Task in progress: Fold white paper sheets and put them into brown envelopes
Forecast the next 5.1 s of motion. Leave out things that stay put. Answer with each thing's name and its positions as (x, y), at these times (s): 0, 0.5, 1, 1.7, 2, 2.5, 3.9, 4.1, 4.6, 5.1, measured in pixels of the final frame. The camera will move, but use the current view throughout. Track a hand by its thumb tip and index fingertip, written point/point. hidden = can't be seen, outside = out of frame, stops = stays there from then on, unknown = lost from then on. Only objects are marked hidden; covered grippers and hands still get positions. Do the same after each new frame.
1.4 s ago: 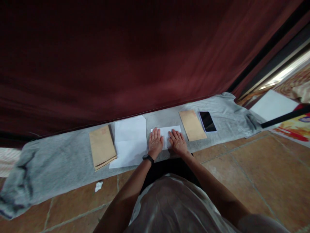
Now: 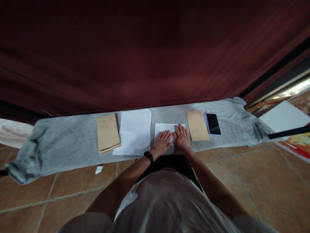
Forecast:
folded white paper sheet: (170, 135) (170, 135) (170, 135) (170, 135) (171, 134) (170, 134) (169, 134) (170, 130) (172, 124) (170, 138)
left hand: (171, 144)/(172, 135) (169, 152)/(170, 140) (167, 150)/(166, 139) (174, 140)/(172, 131) (171, 135)/(169, 126) (166, 134)/(166, 125) (163, 127)/(162, 127) (161, 126)/(160, 126) (154, 121)/(160, 119) (159, 130)/(164, 127)
right hand: (174, 134)/(176, 126) (174, 134)/(176, 126) (173, 142)/(174, 133) (177, 147)/(179, 138) (177, 146)/(179, 138) (171, 135)/(172, 128) (178, 135)/(182, 126) (183, 133)/(186, 126) (188, 133)/(183, 129) (178, 151)/(173, 148)

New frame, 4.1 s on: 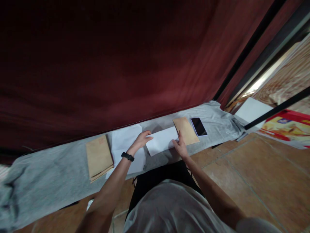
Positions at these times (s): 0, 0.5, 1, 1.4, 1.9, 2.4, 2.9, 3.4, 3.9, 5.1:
folded white paper sheet: (162, 140) (162, 134) (163, 148) stops
left hand: (152, 138)/(151, 138) (145, 134)/(150, 131) (152, 142)/(157, 139) (170, 147)/(170, 139) (162, 145)/(163, 138) (162, 169)/(162, 156) (154, 160)/(161, 154) (155, 163)/(161, 157) (154, 164)/(161, 156) (152, 163)/(160, 154)
right hand: (174, 140)/(175, 134) (177, 139)/(172, 137) (173, 160)/(167, 157) (172, 161)/(166, 159) (172, 162)/(166, 158) (173, 161)/(166, 158) (172, 159)/(165, 155) (175, 158)/(168, 154) (175, 161)/(168, 153) (164, 146)/(162, 138)

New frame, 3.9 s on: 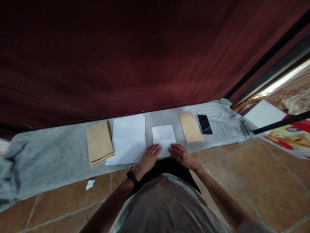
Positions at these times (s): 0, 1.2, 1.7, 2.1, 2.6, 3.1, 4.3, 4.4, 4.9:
left hand: (154, 157)/(162, 149) (152, 155)/(161, 148) (170, 143)/(167, 134) (164, 136)/(162, 128) (168, 151)/(167, 141) (168, 159)/(167, 149) (168, 156)/(170, 146) (168, 156)/(171, 146) (169, 154)/(170, 144)
right hand: (176, 156)/(170, 148) (166, 140)/(164, 132) (168, 142)/(165, 133) (167, 140)/(166, 132) (168, 140)/(165, 133) (160, 141)/(156, 136) (173, 131)/(173, 126) (173, 130)/(172, 126) (171, 132)/(170, 126)

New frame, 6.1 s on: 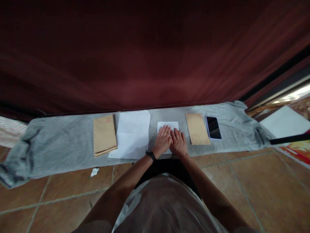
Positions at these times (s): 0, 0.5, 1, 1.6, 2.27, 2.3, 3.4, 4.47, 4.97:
left hand: (169, 137)/(170, 128) (170, 132)/(169, 125) (168, 137)/(169, 129) (169, 147)/(170, 137) (169, 146)/(170, 137) (169, 146)/(170, 137) (168, 132)/(165, 124) (170, 139)/(170, 131) (167, 132)/(166, 124)
right hand: (171, 140)/(172, 131) (171, 140)/(171, 131) (171, 139)/(172, 131) (171, 142)/(172, 134) (173, 146)/(175, 137) (173, 146)/(174, 137) (172, 144)/(173, 136) (172, 144)/(173, 136) (173, 148)/(174, 139)

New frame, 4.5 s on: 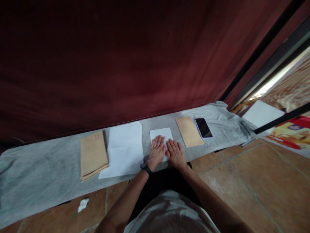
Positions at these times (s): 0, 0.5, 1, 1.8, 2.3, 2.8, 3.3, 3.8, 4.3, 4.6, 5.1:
folded white paper sheet: (162, 144) (162, 145) (162, 144) (162, 146) (162, 137) (163, 140) (164, 148) (163, 145) (162, 143) stops
left hand: (164, 147)/(164, 138) (160, 139)/(158, 132) (164, 137)/(163, 130) unknown
right hand: (167, 151)/(166, 143) (169, 154)/(168, 145) (169, 155)/(169, 145) (171, 139)/(171, 134) (171, 130)/(172, 133) (178, 148)/(170, 144) (177, 163)/(171, 160) (175, 151)/(175, 152) (172, 142)/(173, 141) (171, 139)/(172, 138) (168, 141)/(168, 135)

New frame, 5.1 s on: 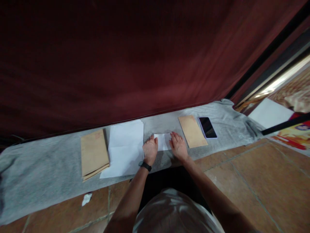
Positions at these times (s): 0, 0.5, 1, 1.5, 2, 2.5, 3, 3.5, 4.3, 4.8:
left hand: (156, 139)/(153, 138) (155, 139)/(152, 139) (171, 148)/(167, 138) (162, 149)/(158, 140) (161, 150)/(158, 140) (173, 147)/(171, 138) (168, 144)/(165, 135) (161, 146)/(158, 137) (162, 146)/(158, 137) (163, 145)/(160, 137)
right hand: (171, 141)/(170, 134) (166, 146)/(167, 137) (168, 147)/(167, 138) (174, 144)/(174, 135) (164, 153)/(165, 144) (173, 154)/(171, 145) (174, 153)/(172, 143) (165, 147)/(164, 138) (171, 144)/(173, 135) (173, 157)/(172, 147)

